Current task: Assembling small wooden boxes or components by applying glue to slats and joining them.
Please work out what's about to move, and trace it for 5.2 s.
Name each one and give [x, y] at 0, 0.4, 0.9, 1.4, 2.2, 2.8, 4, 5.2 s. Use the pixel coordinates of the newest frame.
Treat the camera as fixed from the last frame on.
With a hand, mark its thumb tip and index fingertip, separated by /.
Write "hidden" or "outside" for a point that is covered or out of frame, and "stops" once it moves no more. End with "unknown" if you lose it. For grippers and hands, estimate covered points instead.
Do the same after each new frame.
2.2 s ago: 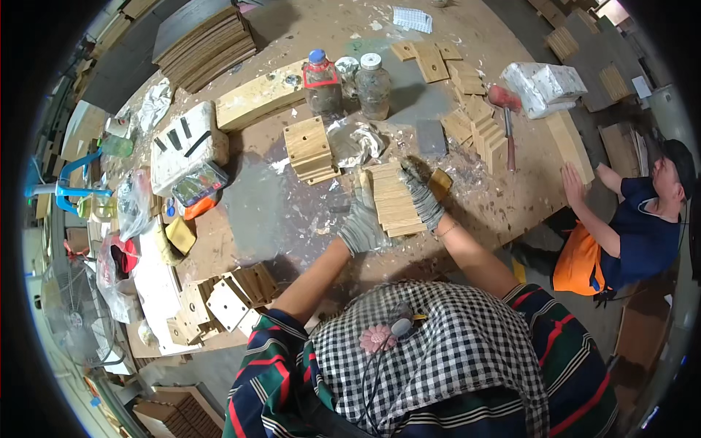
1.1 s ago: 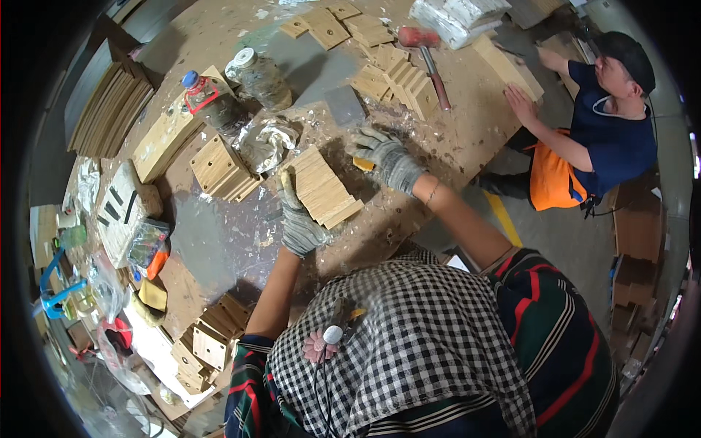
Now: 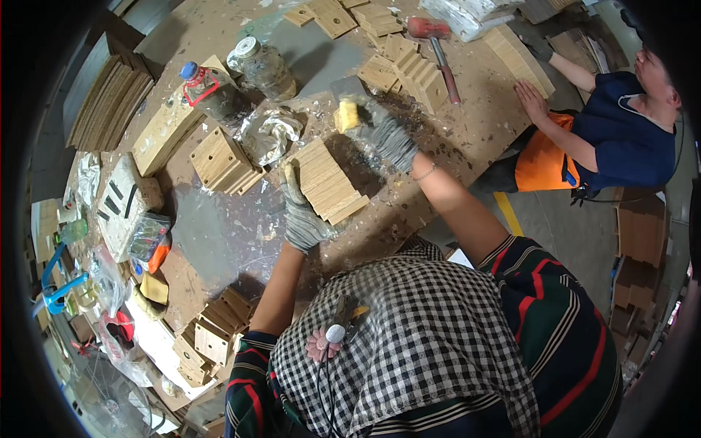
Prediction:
yellow sanding sponge: [347, 115] [342, 135] [332, 134] [342, 150] [351, 175] [387, 173] [290, 169] [294, 173]
left hand: [286, 170]/[326, 164] [298, 180]/[318, 166] [283, 172]/[324, 165] [284, 170]/[326, 162] [283, 175]/[323, 161] [285, 173]/[326, 165] [319, 190]/[322, 166] [282, 177]/[319, 157]
right hand: [345, 134]/[343, 101] [350, 148]/[346, 124] [336, 146]/[325, 125] [347, 160]/[336, 146] [358, 186]/[346, 171] [394, 181]/[383, 165] [305, 164]/[290, 162] [313, 162]/[297, 161]

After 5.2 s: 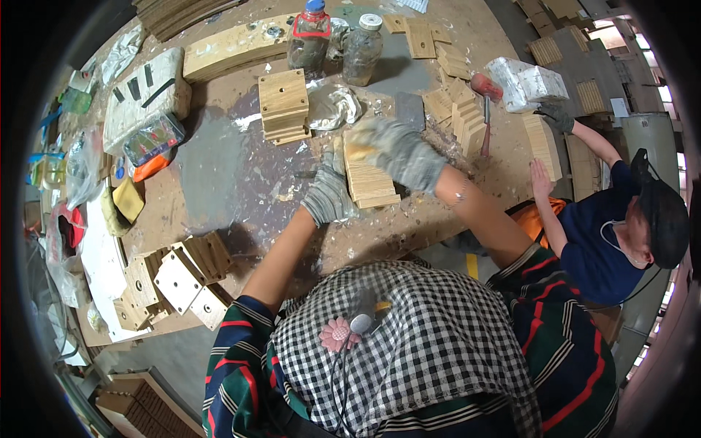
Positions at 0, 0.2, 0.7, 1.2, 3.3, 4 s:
yellow sanding sponge: [358, 145] [420, 143] [417, 150] [413, 157] stops
crumpled white rag: [334, 107] [334, 107] [324, 108] [347, 112] [344, 163] [352, 214]
left hand: [333, 146]/[367, 147] [355, 156]/[370, 148] [366, 195]/[363, 151] [372, 202]/[356, 148] [355, 173]/[374, 164] [365, 199]/[363, 154]
right hand: [374, 146]/[360, 138] [419, 148]/[420, 134] [314, 109]/[325, 87] [345, 110]/[343, 101] [351, 175]/[342, 161] [361, 227]/[355, 219]

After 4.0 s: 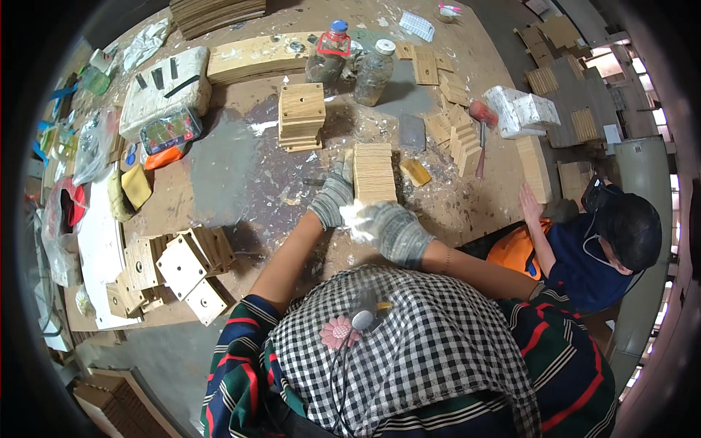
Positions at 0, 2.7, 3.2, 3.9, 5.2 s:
stack of wooden plates: [373, 175] [377, 181] [380, 181] [383, 183] [380, 204]
crumpled white rag: [357, 220] [435, 183] stops
left hand: [368, 209]/[369, 167] [373, 197]/[375, 167] [379, 213]/[376, 166] [382, 212]/[383, 167] [376, 197]/[386, 185]
right hand: [365, 232]/[359, 226] [378, 160]/[385, 145] [383, 161]/[388, 143] [389, 164]/[386, 153] [414, 195]/[398, 182]

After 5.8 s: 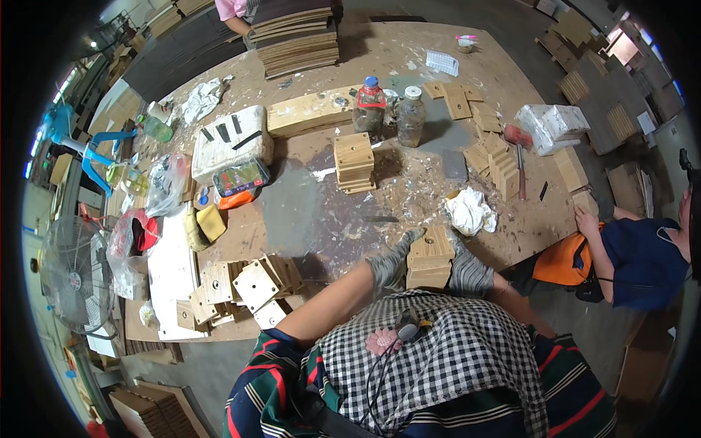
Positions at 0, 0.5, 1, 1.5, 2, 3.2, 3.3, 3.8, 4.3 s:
stack of wooden plates: [429, 257] [428, 252] [422, 244] [422, 245] [423, 245] [424, 246] [422, 248] [423, 245] [424, 231]
left hand: [424, 224]/[439, 246] [416, 208]/[430, 244] [412, 217]/[411, 235] [402, 212]/[404, 210] [418, 225]/[416, 214] [429, 282]/[412, 221] [428, 272]/[416, 229] [432, 278]/[427, 233] [424, 263]/[409, 201]
right hand: [430, 261]/[421, 240] [446, 283]/[428, 243] [439, 278]/[427, 240] [436, 273]/[442, 229] [430, 257]/[440, 223] [436, 273]/[414, 211] [438, 276]/[412, 214] [441, 276]/[412, 219] [442, 262]/[417, 207]

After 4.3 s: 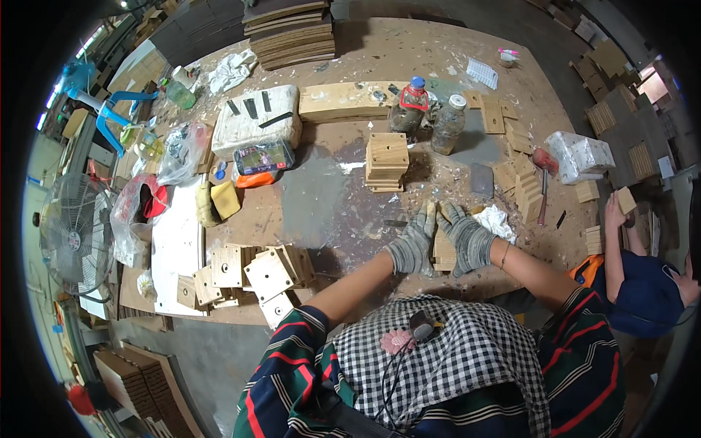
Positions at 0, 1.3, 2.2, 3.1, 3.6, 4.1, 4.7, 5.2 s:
stack of wooden plates: [444, 241] [438, 235] [442, 234] [447, 236] [450, 235] [449, 231] [438, 228] [445, 229]
left hand: [439, 272]/[433, 209] [402, 235]/[402, 223] [430, 261]/[423, 207] [436, 268]/[429, 205] [435, 265]/[427, 205] [444, 248]/[450, 217] [435, 228]/[447, 219] [436, 247]/[438, 208]
right hand: [457, 274]/[441, 215] [442, 271]/[438, 211] [440, 266]/[436, 206] [436, 210]/[438, 203] [468, 223]/[467, 206] [463, 221]/[454, 208] [450, 224]/[448, 212] [453, 217]/[458, 202]

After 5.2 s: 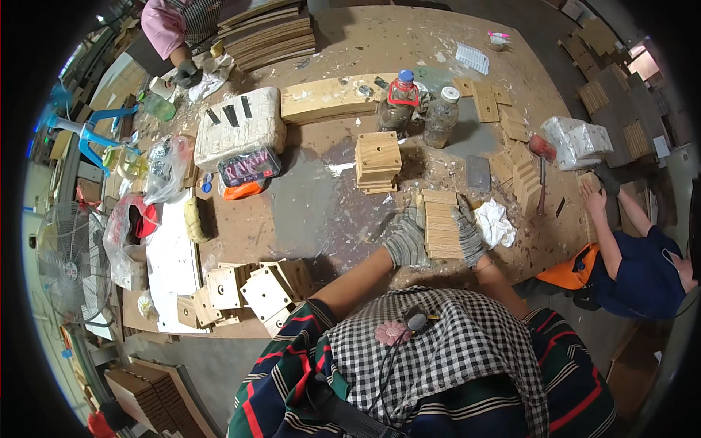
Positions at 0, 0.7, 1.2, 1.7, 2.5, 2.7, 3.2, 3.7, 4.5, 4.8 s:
stack of wooden plates: [442, 224] [437, 225] [435, 222] [434, 224] [440, 225] [434, 227] [442, 223] [423, 216] [441, 222] [445, 224]
crumpled white rag: [494, 223] [494, 223] [494, 223] [480, 217] [445, 220] [430, 222] [428, 222] [427, 221] [435, 85] [446, 89]
left hand: [435, 243]/[435, 204] [436, 238]/[432, 208] [426, 253]/[429, 216] [419, 229]/[423, 204] [446, 253]/[451, 221] [435, 242]/[442, 224] [438, 245]/[428, 228] [424, 248]/[426, 214] [435, 251]/[419, 197] [437, 248]/[423, 198]
right hand: [450, 212]/[455, 195] [437, 204]/[439, 195] [441, 195]/[448, 180] [470, 232]/[494, 209] [439, 218]/[450, 198] [423, 241]/[433, 209] [427, 230]/[436, 215] [418, 231]/[414, 210] [433, 88]/[436, 77] [440, 89]/[442, 76]

